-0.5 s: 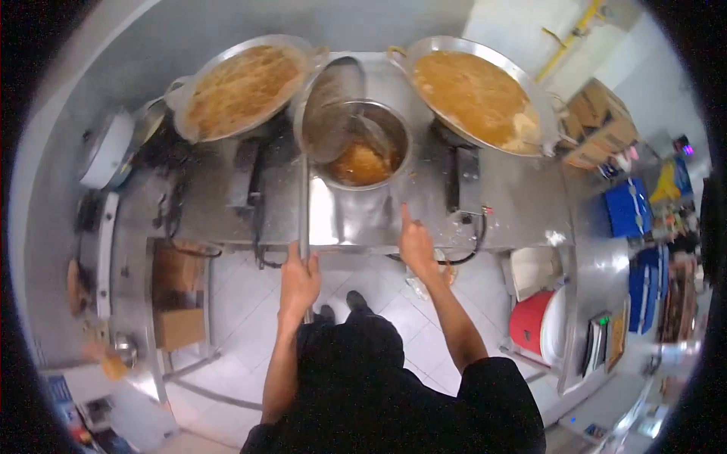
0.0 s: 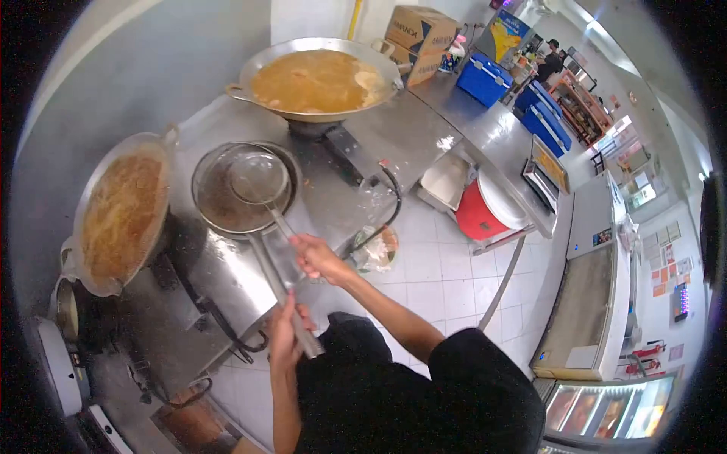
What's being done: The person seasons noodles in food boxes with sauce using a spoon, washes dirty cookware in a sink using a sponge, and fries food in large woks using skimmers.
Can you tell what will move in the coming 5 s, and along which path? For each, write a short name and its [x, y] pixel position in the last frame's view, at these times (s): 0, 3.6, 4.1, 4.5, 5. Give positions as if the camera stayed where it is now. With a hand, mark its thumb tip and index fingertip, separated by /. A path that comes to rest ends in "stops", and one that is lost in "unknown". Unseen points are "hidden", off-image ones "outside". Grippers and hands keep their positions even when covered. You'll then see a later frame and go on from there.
small wire-handled mesh skimmer: [259, 179] [151, 187] [129, 183] [113, 185] [155, 153]
right hand: [295, 237]/[289, 244] [162, 210]/[166, 208] [136, 216]/[141, 215] [152, 221]/[153, 214] [198, 231]/[201, 226]

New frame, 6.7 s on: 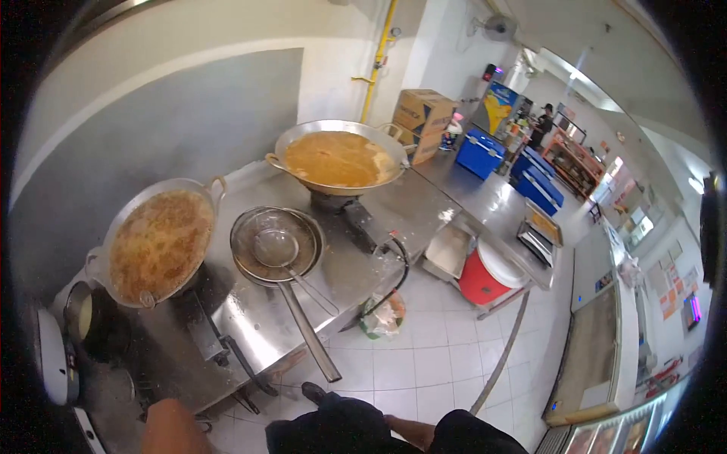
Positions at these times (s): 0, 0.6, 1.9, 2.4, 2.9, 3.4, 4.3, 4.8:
left hand: [144, 316]/[134, 291] outside [64, 319]/[68, 322] [63, 317]/[68, 322] [61, 315]/[68, 320] [58, 355]/[59, 355] outside outside
right hand: [359, 403]/[361, 408] outside [97, 326]/[101, 329] [97, 323]/[103, 326] [97, 319]/[102, 321] [119, 350]/[127, 346] outside outside

